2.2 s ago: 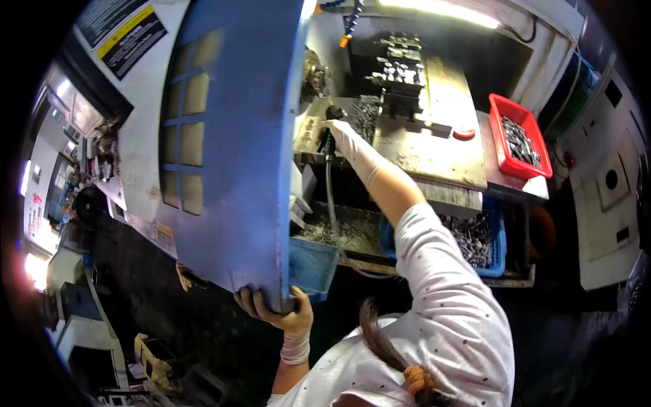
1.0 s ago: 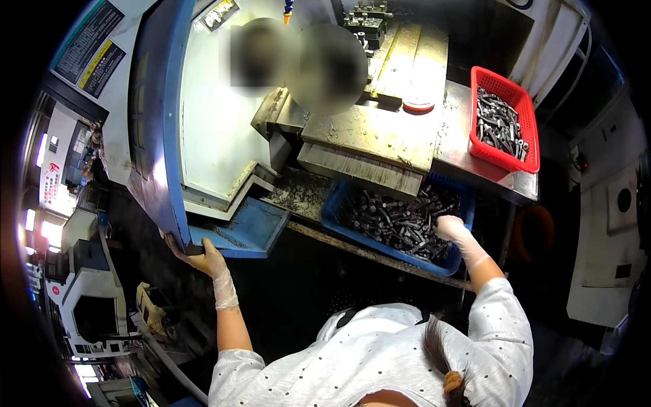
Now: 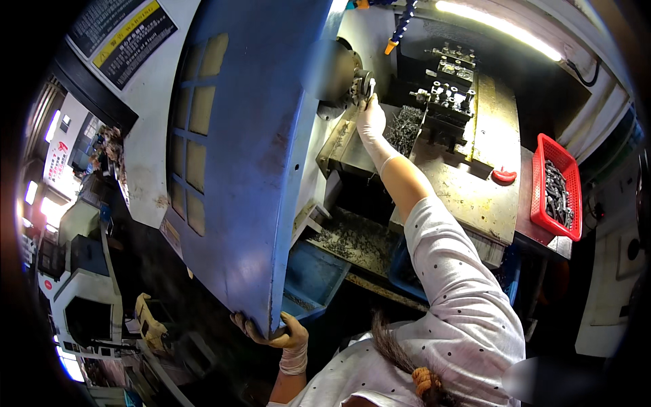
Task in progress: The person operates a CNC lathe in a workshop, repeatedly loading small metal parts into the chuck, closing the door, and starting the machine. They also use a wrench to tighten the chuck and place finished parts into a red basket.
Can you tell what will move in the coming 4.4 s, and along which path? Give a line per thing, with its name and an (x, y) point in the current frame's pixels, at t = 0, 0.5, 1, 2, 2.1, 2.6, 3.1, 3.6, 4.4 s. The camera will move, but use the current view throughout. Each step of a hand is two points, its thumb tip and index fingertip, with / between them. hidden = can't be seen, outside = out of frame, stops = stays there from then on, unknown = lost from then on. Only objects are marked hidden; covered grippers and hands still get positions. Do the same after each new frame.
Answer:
left hand: (274, 315)/(245, 320) (277, 317)/(246, 324) (275, 323)/(246, 330) (126, 221)/(111, 206) (114, 189)/(103, 172) (112, 180)/(102, 160) (154, 162)/(120, 152) outside (171, 319)/(171, 315)
right hand: (364, 102)/(373, 95) (358, 111)/(370, 88) (349, 92)/(353, 88) (377, 77)/(387, 77) (378, 80)/(388, 80) (382, 85)/(389, 86) (333, 138)/(336, 138) (384, 342)/(383, 328) (299, 261)/(308, 256)

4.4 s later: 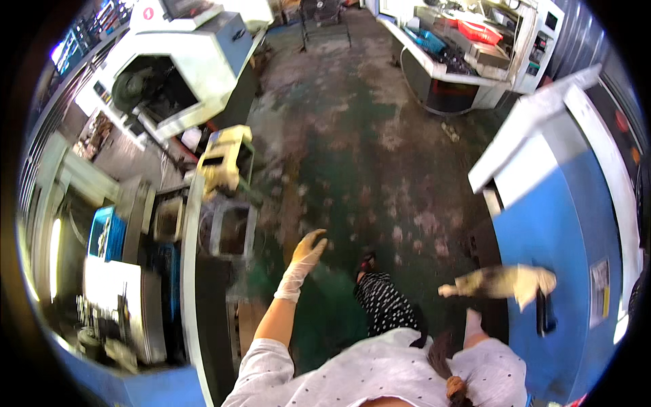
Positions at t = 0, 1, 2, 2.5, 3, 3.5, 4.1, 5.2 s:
small machined metal fitting: hidden hidden outside (449, 3) (449, 2) outside hidden hidden
left hand: (324, 241)/(323, 232) (298, 59)/(297, 63) outside outside outside outside outside outside
right hand: (465, 306)/(470, 307) (366, 88)/(365, 92) (405, 19)/(408, 20) (459, 12)/(457, 14) (458, 10)/(458, 13) (454, 10)/(452, 9) (458, 71)/(468, 78) (447, 7)/(444, 9)

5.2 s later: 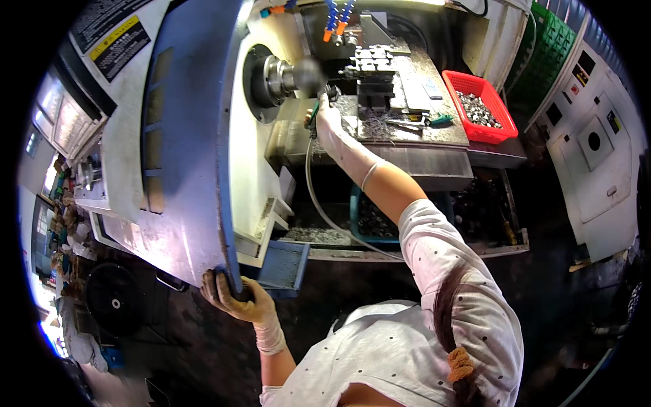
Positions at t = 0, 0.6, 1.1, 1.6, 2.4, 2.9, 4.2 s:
silver air blow gun with hose: (323, 101) (318, 96) (314, 101) (503, 180) hidden hidden hidden
left hand: (235, 280)/(218, 273) (236, 286)/(221, 279) (229, 289)/(214, 281) (221, 295)/(205, 294) (220, 293)/(195, 296) (224, 292)/(201, 297) (159, 300)/(135, 296)
right hand: (324, 95)/(316, 108) (313, 96)/(308, 104) (311, 101)/(309, 108) (497, 174)/(491, 170) (401, 204)/(400, 197) (330, 219)/(329, 222) (306, 84)/(317, 86)

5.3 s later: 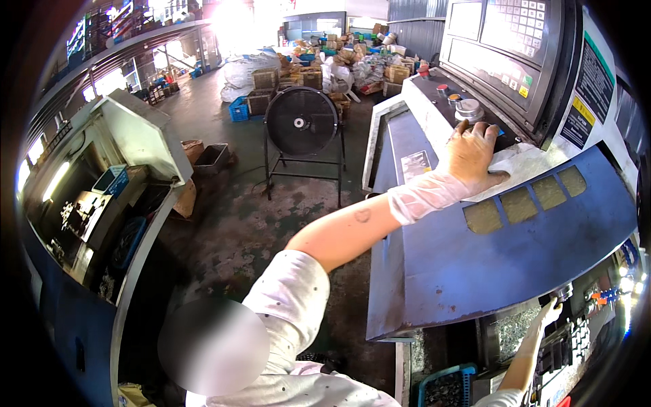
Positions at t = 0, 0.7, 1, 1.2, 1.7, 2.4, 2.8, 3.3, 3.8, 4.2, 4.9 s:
steel hex key: hidden hidden hidden hidden (90, 232) (69, 252) (73, 264) (74, 262) (67, 256) (60, 248) (69, 255)
left hand: (506, 178)/(493, 129) (214, 322)/(198, 302) (95, 296)/(78, 287) (74, 286)/(58, 280) (72, 291)/(63, 298) (68, 284)/(60, 294) (71, 289)/(63, 299) (70, 288)/(62, 297) (61, 253)/(55, 252) (53, 248)/(50, 245) (54, 244)/(53, 245)
right hand: (555, 297)/(559, 299) (362, 380)/(357, 378) (285, 318)/(289, 318) (177, 261)/(178, 262) (92, 230)/(91, 229) (64, 247)/(66, 253) (64, 250)/(65, 255) (63, 253)/(65, 256) (70, 262)/(72, 266) (61, 252)/(60, 251) (69, 260)/(71, 261)

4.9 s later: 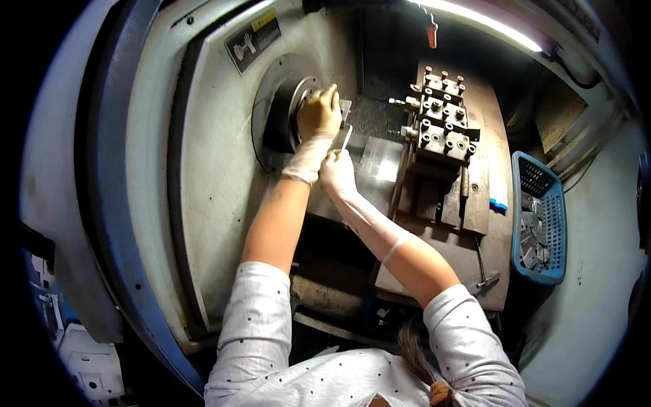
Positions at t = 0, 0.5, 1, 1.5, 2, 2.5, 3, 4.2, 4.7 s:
steel hex key: (346, 140) (345, 134) (347, 136) (344, 135) (343, 139) (362, 87) (349, 133) (344, 79) (339, 81)
left hand: (336, 89)/(334, 82) (340, 85)/(337, 85) (323, 79)/(316, 67) (335, 91)/(332, 83) (336, 86)/(331, 83) (339, 87)/(335, 82) (320, 146)/(314, 140) (328, 133)/(310, 118) (337, 140)/(310, 118)
right hand: (332, 150)/(335, 151) (325, 151)/(330, 155) (323, 158)/(331, 153) (326, 144)/(324, 147) (334, 156)/(346, 156) (352, 100)/(354, 92) (355, 140)/(347, 131) (347, 96)/(342, 105) (341, 101)/(337, 107)

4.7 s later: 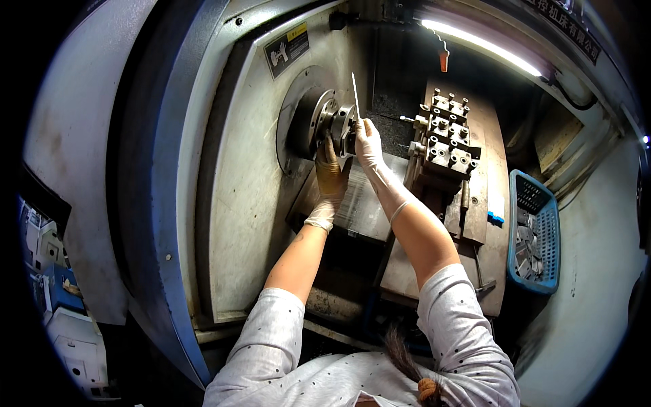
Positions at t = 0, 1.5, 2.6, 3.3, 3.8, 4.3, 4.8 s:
steel hex key: (356, 100) (506, 361) (512, 368) (501, 355) (469, 351) (472, 364) (471, 357)
machined square metal plate: (350, 142) (336, 122) hidden hidden hidden hidden hidden
square metal plate blank: hidden hidden hidden hidden (356, 300) (333, 146) (339, 127)
left hand: (352, 155)/(328, 132) (327, 138)/(344, 117) (524, 223)/(520, 197) (405, 306)/(402, 297) (359, 298)/(354, 291) (336, 136)/(326, 134) (337, 110)/(333, 105)
right hand: (357, 119)/(352, 125) (524, 356)/(515, 357) (517, 368)/(512, 367) (507, 351)/(501, 354) (474, 333)/(470, 338) (481, 349)/(476, 353) (479, 344)/(474, 348)

